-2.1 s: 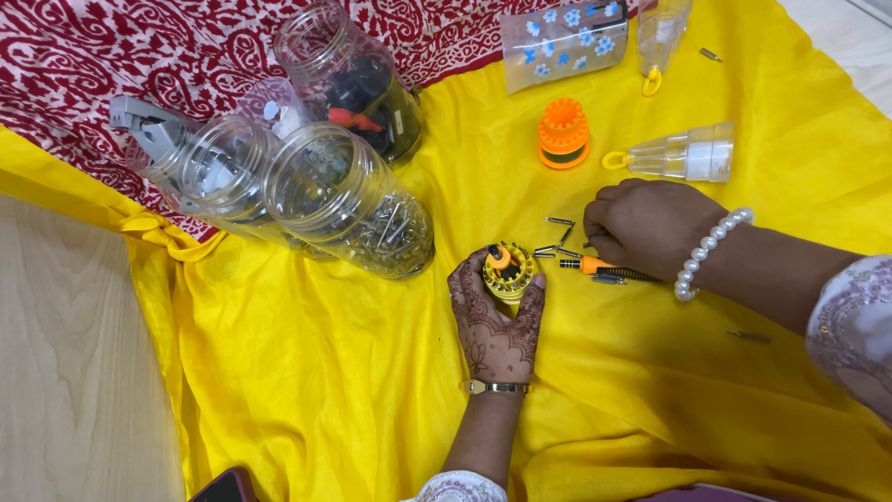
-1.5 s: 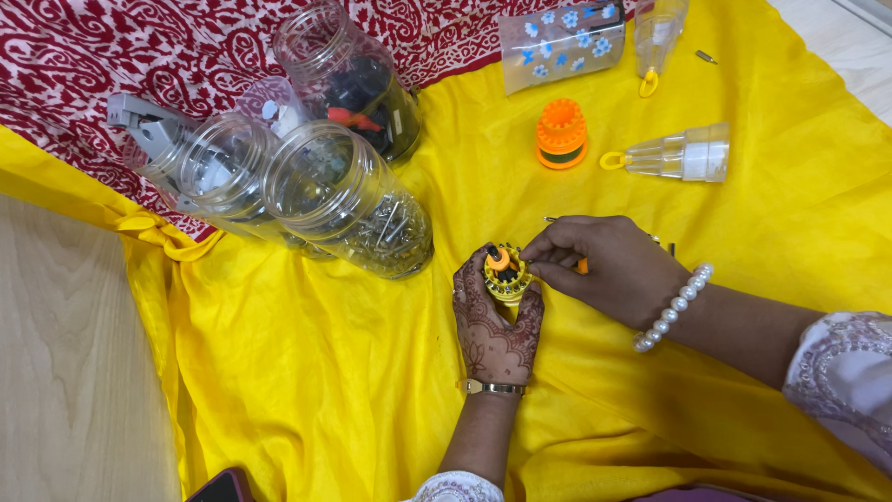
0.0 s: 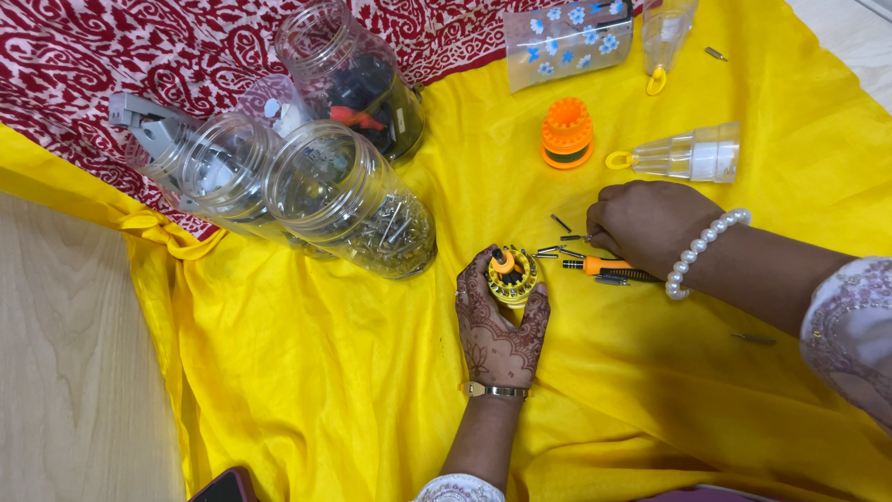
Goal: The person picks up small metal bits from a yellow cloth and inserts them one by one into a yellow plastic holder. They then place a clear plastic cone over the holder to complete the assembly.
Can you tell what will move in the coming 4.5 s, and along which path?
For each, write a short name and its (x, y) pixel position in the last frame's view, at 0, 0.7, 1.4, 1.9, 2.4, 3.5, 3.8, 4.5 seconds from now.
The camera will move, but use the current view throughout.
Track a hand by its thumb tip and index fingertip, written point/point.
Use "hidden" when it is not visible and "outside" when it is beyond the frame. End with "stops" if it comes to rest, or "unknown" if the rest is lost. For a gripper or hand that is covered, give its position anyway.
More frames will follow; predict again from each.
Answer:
yellow plastic bit holder: (511, 276) (511, 276) (508, 278) (508, 279) (509, 279) (510, 275) (509, 276) (497, 292)
clear plastic cone with yellow loop: (683, 155) (683, 155) (683, 155) (683, 155) (683, 155) (645, 154) (568, 188) (492, 269)
small metal screwdriver bit: (573, 237) (543, 253) (534, 272) hidden hidden hidden hidden hidden
left hand: (540, 288)/(492, 249) (544, 287)/(494, 252) (542, 287)/(492, 252) (542, 291)/(493, 253) (548, 290)/(490, 252) (545, 282)/(490, 243) (543, 283)/(491, 246) (545, 283)/(526, 247)
right hand: (595, 242)/(604, 237) (567, 269)/(558, 253) (545, 284)/(539, 277) (538, 291)/(533, 283) (562, 270)/(551, 254) (671, 191)/(645, 118) (558, 229)/(567, 156) (494, 320)/(482, 225)

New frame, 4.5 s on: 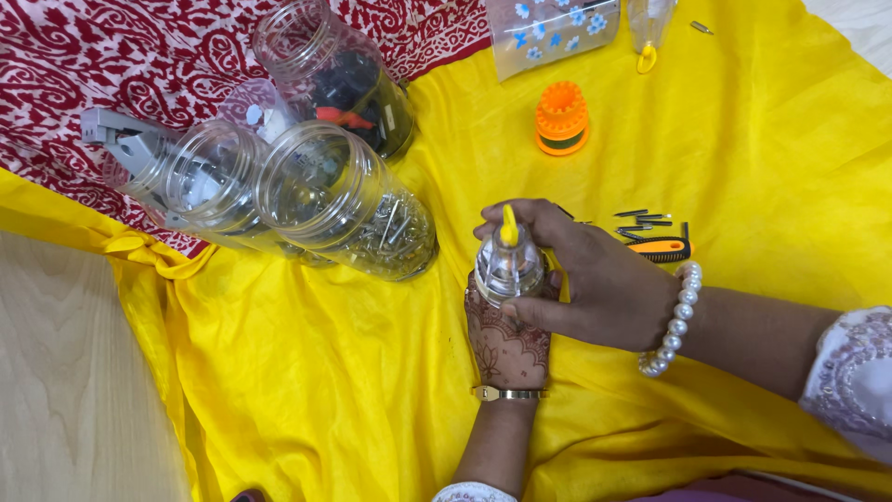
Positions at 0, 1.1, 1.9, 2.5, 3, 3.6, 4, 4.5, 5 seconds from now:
yellow plastic bit holder: (509, 283) (522, 279) (524, 284) (521, 282) (524, 283) (527, 284) (525, 283) (512, 270) (464, 192)
clear plastic cone with yellow loop: (509, 259) (523, 256) (524, 264) (524, 264) (527, 268) (526, 269) (524, 269) (509, 258) (453, 181)
left hand: (558, 270)/(535, 234) (562, 279)/(528, 241) (565, 283)/(523, 241) (562, 286)/(501, 245) (573, 287)/(505, 247) (567, 275)/(511, 249) (566, 287)/(502, 256) (546, 270)/(497, 238) (500, 200)/(434, 172)
right hand: (512, 312)/(493, 214) (529, 298)/(492, 233) (520, 307)/(525, 234) (536, 305)/(526, 234) (542, 312)/(519, 241) (532, 315)/(523, 238) (545, 314)/(517, 242) (538, 301)/(517, 227) (649, 141)/(643, 131)

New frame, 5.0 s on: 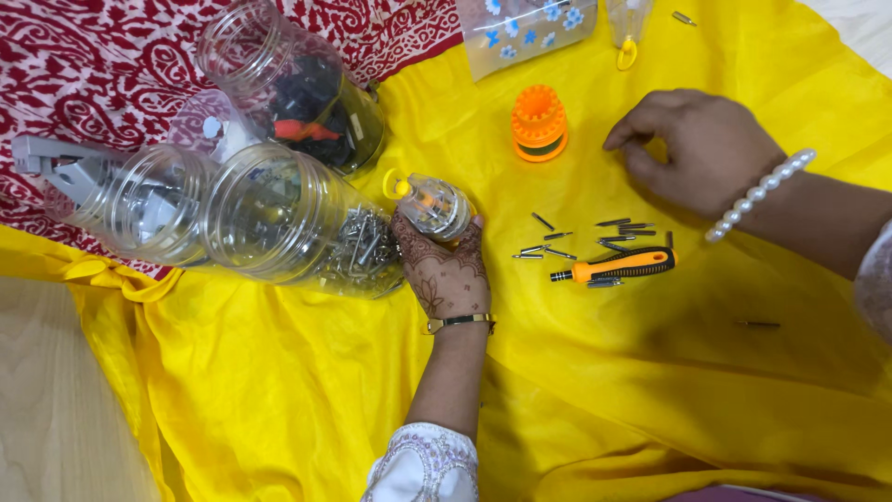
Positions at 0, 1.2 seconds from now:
yellow plastic bit holder: (442, 215) (438, 175)
clear plastic cone with yellow loop: (429, 204) (421, 163)
left hand: (480, 222)/(410, 195) (473, 183)/(385, 170)
right hand: (630, 158)/(623, 147) (671, 94)/(674, 88)

